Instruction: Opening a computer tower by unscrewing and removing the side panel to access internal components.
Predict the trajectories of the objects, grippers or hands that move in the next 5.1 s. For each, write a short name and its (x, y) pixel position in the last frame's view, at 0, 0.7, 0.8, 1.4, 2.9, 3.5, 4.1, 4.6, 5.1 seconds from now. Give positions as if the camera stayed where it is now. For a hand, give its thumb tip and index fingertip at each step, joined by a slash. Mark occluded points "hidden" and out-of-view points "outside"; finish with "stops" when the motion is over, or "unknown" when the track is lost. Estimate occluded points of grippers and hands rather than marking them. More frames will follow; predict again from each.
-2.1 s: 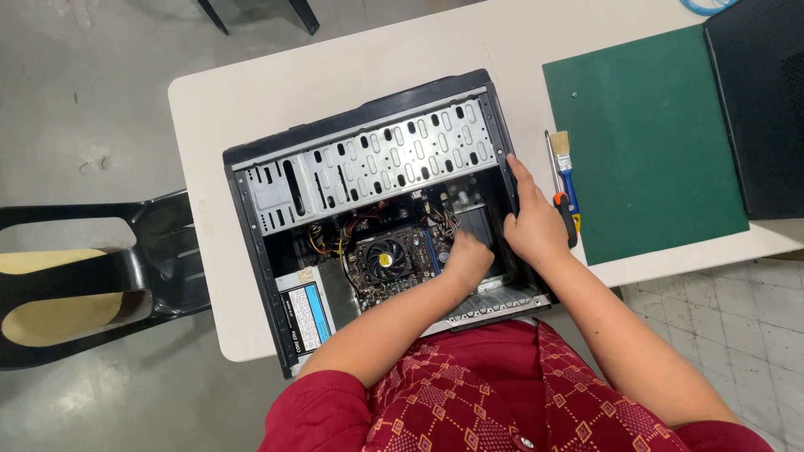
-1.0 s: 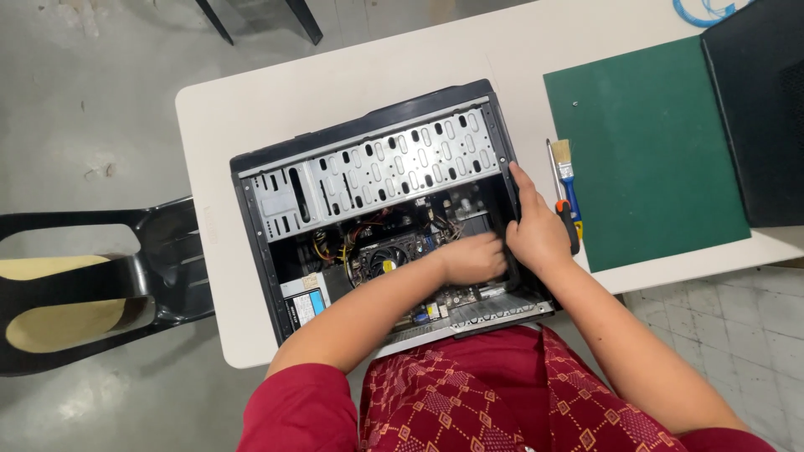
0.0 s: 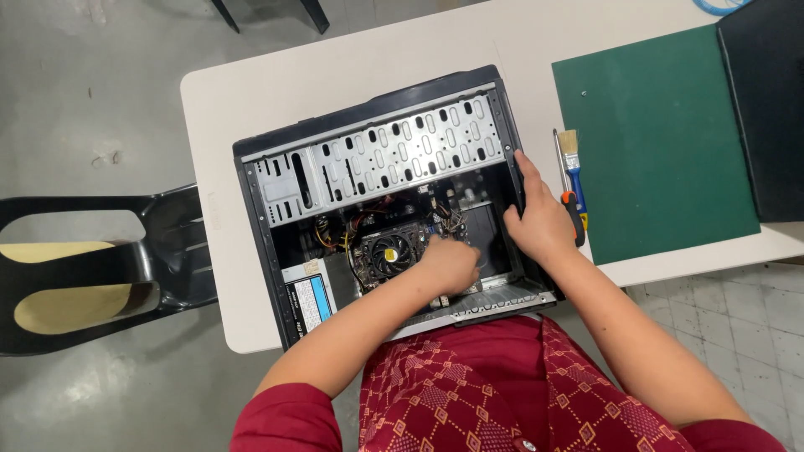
thin front-panel wire bundle: (448, 222) (443, 213) (443, 211) (443, 211) (427, 240) stops
left hand: (476, 271)/(473, 263) (476, 219)/(471, 218) (475, 218)/(469, 214) (475, 214)/(468, 209) (452, 259)/(446, 249) (446, 265)/(436, 251) (444, 265)/(437, 250) (446, 261)/(438, 249) (442, 237)/(435, 241)
right hand: (516, 209)/(519, 153) (518, 211)/(520, 155) (517, 211)/(520, 155) (519, 211)/(520, 155) (516, 215)/(519, 155) (466, 207)/(459, 198) (448, 192)/(449, 190) (450, 196)/(450, 192) (444, 229)/(457, 211)

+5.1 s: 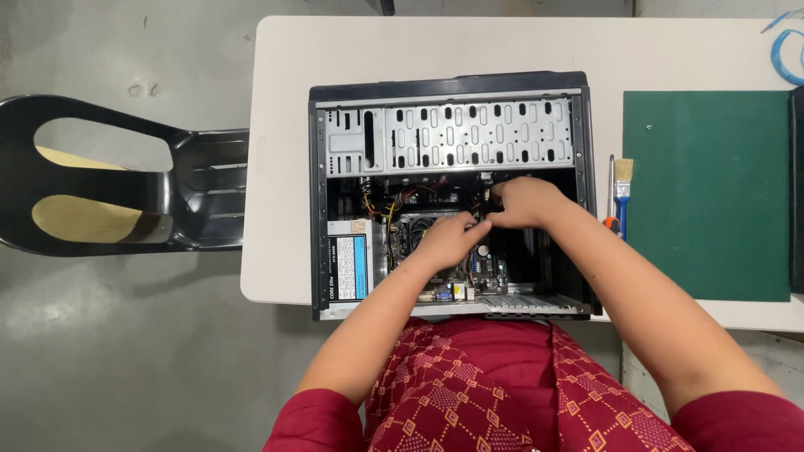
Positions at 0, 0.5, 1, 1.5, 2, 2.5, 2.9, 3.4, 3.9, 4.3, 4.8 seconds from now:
black SATA data cable: hidden (490, 204) (489, 214) (511, 211) (527, 232) (590, 256) (587, 279) (643, 301) (715, 89) (700, 93) (714, 114)
left hand: (489, 223)/(475, 228) (487, 189)/(467, 202) (493, 180)/(468, 198) (497, 207)/(471, 206) (526, 254)/(525, 211) (566, 246)/(540, 257) (634, 248)/(610, 258) outside (583, 233)/(600, 205) (580, 241)/(594, 220) (548, 234)/(565, 208)
right hand: (487, 218)/(502, 205) (484, 194)/(491, 207) (479, 217)/(486, 227) (515, 212)/(522, 221) (558, 229)/(567, 233) (671, 222)/(651, 211) (567, 327)/(546, 257) (666, 289)/(629, 249) (772, 122)/(773, 128) (754, 130)/(774, 117) (755, 110)/(787, 92)

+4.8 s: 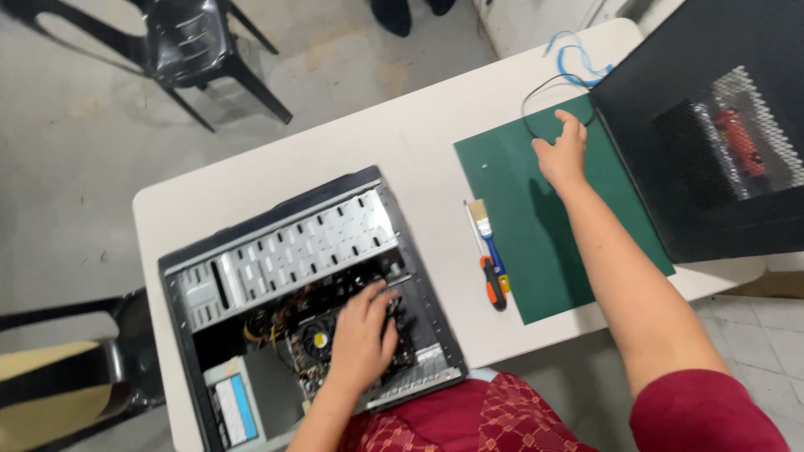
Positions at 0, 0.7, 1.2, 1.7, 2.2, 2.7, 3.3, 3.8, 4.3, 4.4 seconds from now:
multicolored power supply cable bundle: (273, 324) (273, 324) (273, 324) (273, 324) (273, 324) (273, 324) (273, 324) (294, 309) stops
thin front-panel wire bundle: hidden (357, 317) (356, 330) (354, 351) (359, 352) (363, 325) (358, 326) (368, 295) (360, 291) (363, 289)
left hand: (390, 321)/(393, 293) (291, 356)/(289, 344) (309, 293)/(335, 294) (318, 283)/(340, 290) (322, 283)/(337, 289) (340, 279)/(340, 282) (349, 318)/(346, 306) (298, 324)/(299, 325) (290, 324)/(290, 318) (296, 327)/(295, 323)
right hand: (539, 138)/(558, 114) (362, 304)/(364, 299) (355, 285)/(367, 287) (356, 303)/(368, 301) (359, 294)/(371, 300) (371, 286)/(385, 288) (364, 305)/(382, 282) (376, 310)/(388, 288) (387, 295)/(388, 285) (391, 290)/(390, 283)

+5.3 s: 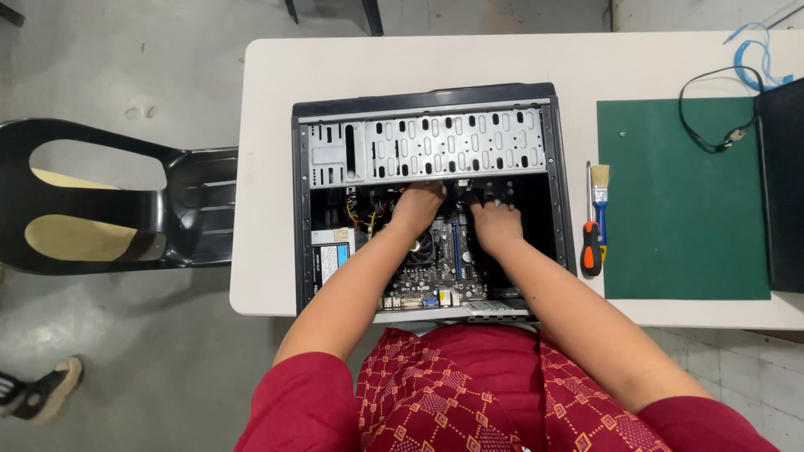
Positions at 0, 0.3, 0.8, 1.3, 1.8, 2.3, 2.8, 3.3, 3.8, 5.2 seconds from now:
multicolored power supply cable bundle: (387, 203) (386, 205) (382, 206) (377, 206) (373, 209) (359, 210) (381, 198) (360, 217) stops
thin front-panel wire bundle: (475, 198) (474, 199) (472, 199) (473, 198) (474, 200) (474, 199) (483, 228) stops
left hand: (437, 200)/(443, 191) (443, 196)/(448, 181) (445, 189)/(444, 179) (438, 192)/(439, 182) (426, 208)/(426, 207) (389, 223)/(397, 199) (378, 224)/(387, 215) (331, 236)/(326, 220) (331, 237)/(324, 228) (332, 234)/(325, 228)
right hand: (489, 226)/(479, 211) (487, 226)/(476, 211) (484, 223)/(474, 213) (482, 221)/(475, 215) (482, 221)/(476, 217) (484, 226)/(481, 210) (403, 270)/(402, 264) (376, 279)/(380, 277) (372, 283)/(377, 281) (410, 222)/(403, 219)

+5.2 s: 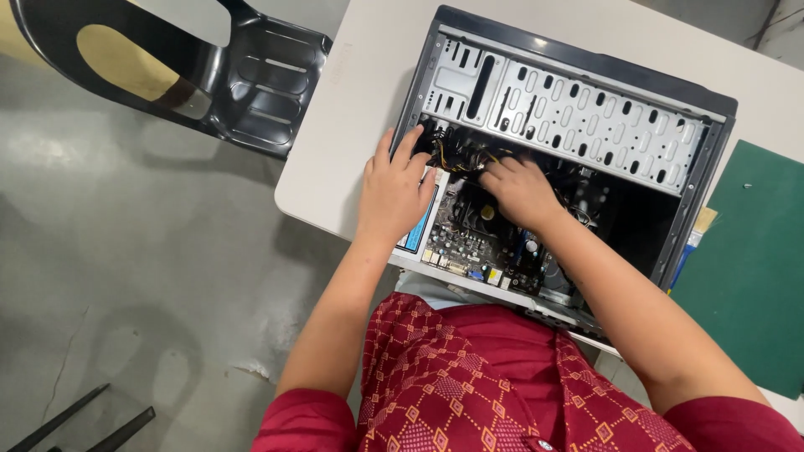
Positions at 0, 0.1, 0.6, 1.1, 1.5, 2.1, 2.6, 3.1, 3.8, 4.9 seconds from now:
left hand: (432, 170)/(425, 160) (432, 169)/(424, 160) (432, 169)/(424, 161) (431, 170)/(423, 161) (430, 170)/(422, 162) (430, 171)/(423, 164) (431, 172)/(423, 163) (432, 172)/(424, 167) (464, 181)/(463, 171) (475, 186)/(474, 184)
right hand: (494, 188)/(488, 181) (503, 191)/(497, 185) (468, 199)/(469, 195) (451, 194)/(450, 194) (447, 195)/(448, 192) (456, 198)/(454, 194) (449, 198)/(456, 193) (515, 199)/(521, 192) (572, 230)/(576, 227) (574, 233)/(576, 225)

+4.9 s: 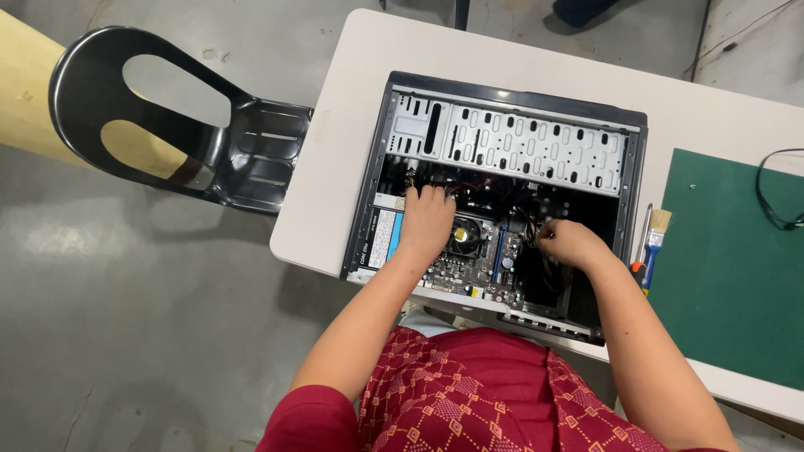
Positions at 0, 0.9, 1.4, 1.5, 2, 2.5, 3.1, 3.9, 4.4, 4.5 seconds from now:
multicolored power supply cable bundle: (440, 185) (414, 184) (462, 203) (472, 204) (456, 194) (397, 162) (422, 164) (395, 155) (384, 156) (383, 157)
thin front-panel wire bundle: (534, 232) (536, 231) (538, 230) (538, 230) (538, 230) hidden hidden (525, 214) (535, 228) (533, 229)
left hand: (443, 210)/(442, 209) (381, 171)/(377, 173) (437, 187)/(432, 182) (465, 209)/(458, 199) (446, 201)/(433, 197) (372, 164)/(373, 155) (408, 161)/(401, 159) (374, 155)/(362, 149) (359, 169)/(359, 159) (360, 170)/(360, 160)
right hand: (540, 242)/(542, 236) (475, 209)/(492, 195) (434, 220)/(441, 199) (426, 235)/(423, 220) (461, 259)/(445, 230) (497, 237)/(490, 222) (496, 236)/(491, 225) (505, 230)/(504, 224) (525, 237)/(540, 231) (528, 234)/(542, 231)

